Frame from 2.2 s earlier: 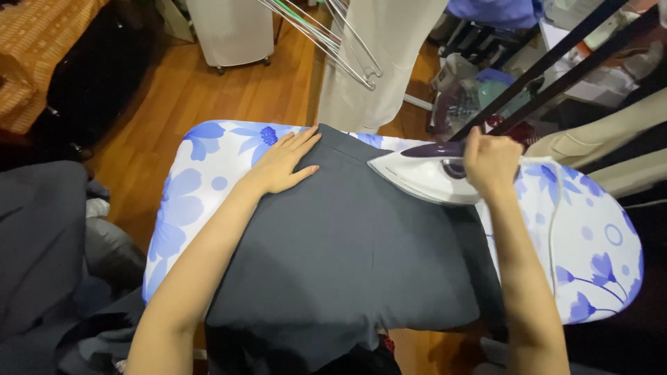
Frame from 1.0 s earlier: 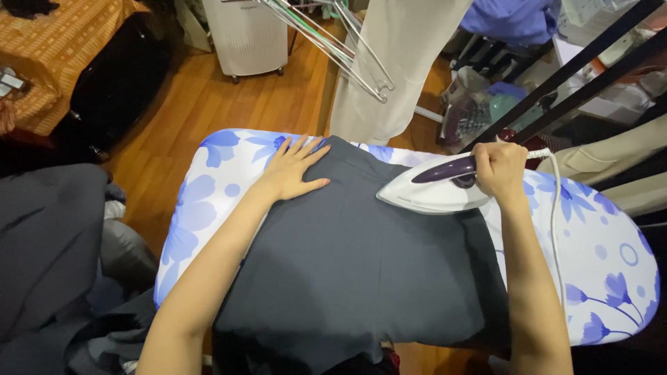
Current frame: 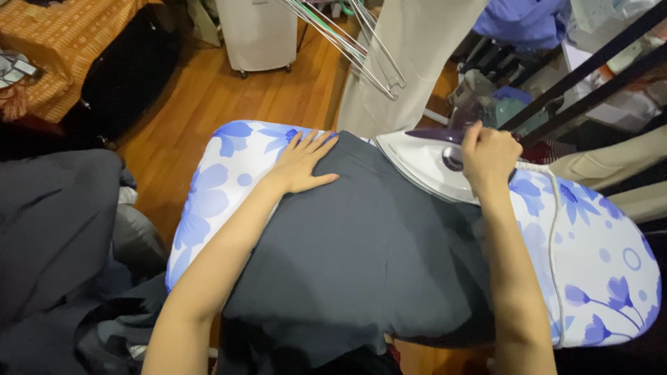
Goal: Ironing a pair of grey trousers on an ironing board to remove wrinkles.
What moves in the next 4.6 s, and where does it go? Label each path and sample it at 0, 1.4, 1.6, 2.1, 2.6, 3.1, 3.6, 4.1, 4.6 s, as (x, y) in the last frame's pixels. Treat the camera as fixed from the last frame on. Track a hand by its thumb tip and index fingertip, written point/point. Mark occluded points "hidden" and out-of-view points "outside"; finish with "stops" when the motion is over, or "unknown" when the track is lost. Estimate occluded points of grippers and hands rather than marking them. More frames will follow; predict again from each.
white and purple steam iron: (440, 164) (400, 183) (397, 199) (396, 206) (377, 215) (363, 222) (343, 273) (418, 220) (383, 220)
left hand: (338, 178)/(336, 139) (315, 164)/(302, 130) (316, 164)/(302, 130) (316, 163)/(303, 129) (314, 153)/(304, 130) (318, 165)/(303, 130) (314, 163)/(303, 129) (316, 164)/(304, 131) (299, 133)/(299, 122)
right hand: (480, 124)/(475, 151) (412, 153)/(432, 165) (408, 173)/(430, 181) (394, 189)/(428, 189) (367, 201)/(403, 193) (349, 213)/(390, 196) (339, 283)/(383, 261) (413, 218)/(452, 207) (375, 215)/(419, 203)

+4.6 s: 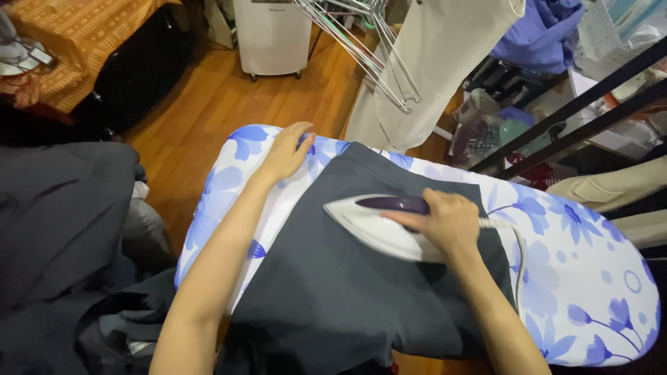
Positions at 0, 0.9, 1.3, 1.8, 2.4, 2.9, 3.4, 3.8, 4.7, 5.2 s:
white and purple steam iron: (394, 225) (407, 160) (438, 170) (483, 190) (502, 221) (487, 238) (564, 251) (579, 253) (579, 253) (570, 242)
grey trousers: (367, 267) (367, 267) (367, 267) (367, 267) (367, 267) (367, 267) (367, 267) (389, 256) (378, 239) (370, 243)
left hand: (314, 136)/(314, 125) (310, 128)/(308, 115) (334, 172)/(317, 132) (342, 174)/(333, 134) (348, 194)/(353, 156) (347, 190)/(351, 152) (347, 193)/(352, 154) (346, 170)/(334, 169) (328, 139)/(324, 120) (320, 146)/(319, 131)
right hand: (386, 220)/(430, 211) (392, 136)/(433, 141) (425, 141)/(464, 153) (476, 159)/(515, 177) (500, 200)/(536, 217) (490, 237)/(527, 233) (568, 218)/(608, 248) (475, 216)/(486, 214) (553, 176)/(568, 185) (574, 218)/(607, 247)

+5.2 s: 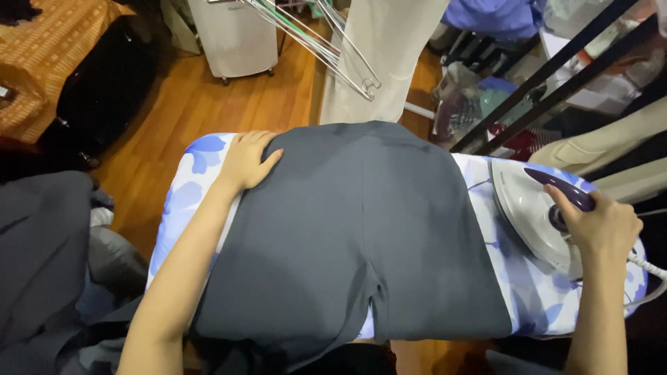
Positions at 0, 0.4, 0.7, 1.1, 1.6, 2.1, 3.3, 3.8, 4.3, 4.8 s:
white and purple steam iron: (548, 216) (431, 241) (443, 193) (429, 248) (476, 193) (425, 220) (371, 229) (381, 199) (346, 241) (331, 225)
right hand: (549, 191)/(586, 216) (432, 241)/(467, 226) (432, 161)/(469, 179) (428, 254)/(454, 229) (471, 159)/(508, 181) (419, 208)/(456, 199) (366, 232)/(397, 211) (363, 187)/(405, 176) (341, 247)/(368, 216) (315, 218)/(354, 197)

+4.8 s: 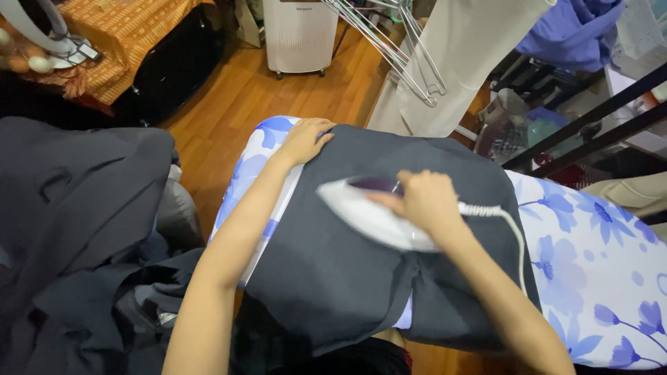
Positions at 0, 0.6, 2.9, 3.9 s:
white and purple steam iron: (382, 214) (469, 198) (431, 223) (375, 192)
left hand: (334, 134)/(336, 126) (334, 136)/(337, 127) (612, 341)/(599, 335) (290, 215)/(282, 221)
right hand: (369, 204)/(407, 192) (453, 178)/(493, 181) (426, 221)/(463, 206) (358, 172)/(399, 168)

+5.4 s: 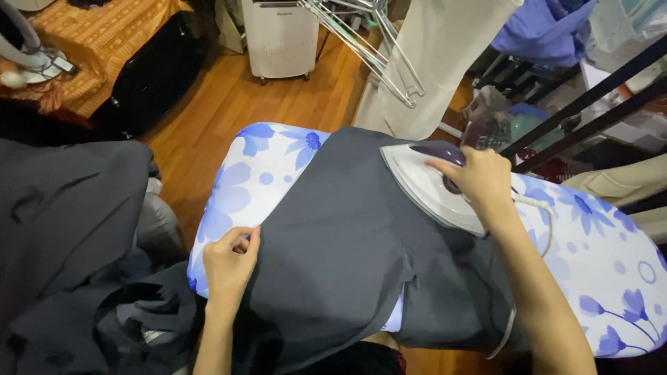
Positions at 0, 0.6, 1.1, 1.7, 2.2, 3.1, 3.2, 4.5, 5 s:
white and purple steam iron: (440, 185) (541, 267) (600, 267) (600, 267) (600, 267) (458, 199) (470, 183) (438, 202) (439, 195)
grey trousers: (381, 242) (391, 236) (391, 231) (376, 199) (369, 199) stops
left hand: (252, 230)/(254, 237) (250, 224)/(248, 234) (281, 209)/(263, 230) (263, 125)/(258, 128) (350, 178)/(349, 146) (361, 202)/(364, 174) (360, 203)/(357, 155) (352, 200)/(345, 152) (351, 199)/(345, 151)
right hand: (426, 167)/(463, 166) (542, 248)/(582, 265) (527, 224)/(545, 234) (469, 151)/(480, 152) (568, 206)/(581, 218) (452, 190)/(489, 181) (458, 162)/(498, 165) (435, 176)/(463, 182) (434, 169)/(461, 178)

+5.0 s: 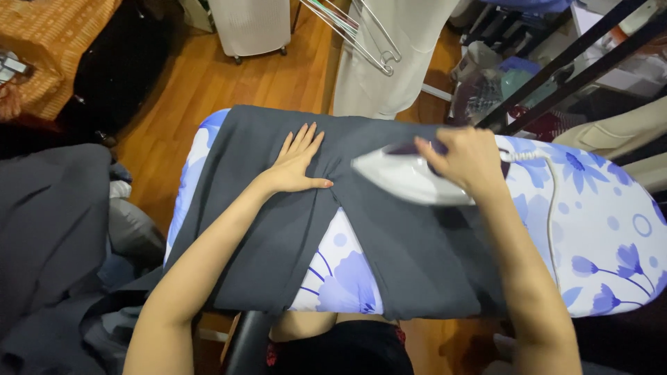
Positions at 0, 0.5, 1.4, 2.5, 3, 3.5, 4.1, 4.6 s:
white and purple steam iron: (423, 175) (457, 225) (467, 231) (432, 215) (417, 134) (437, 255) (479, 151) (463, 243)
right hand: (417, 147)/(447, 153) (469, 215)/(491, 211) (470, 229)/(492, 215) (435, 210)/(458, 200) (410, 99)/(436, 111) (439, 269)/(456, 246) (488, 104)/(508, 133) (470, 236)/(490, 235)

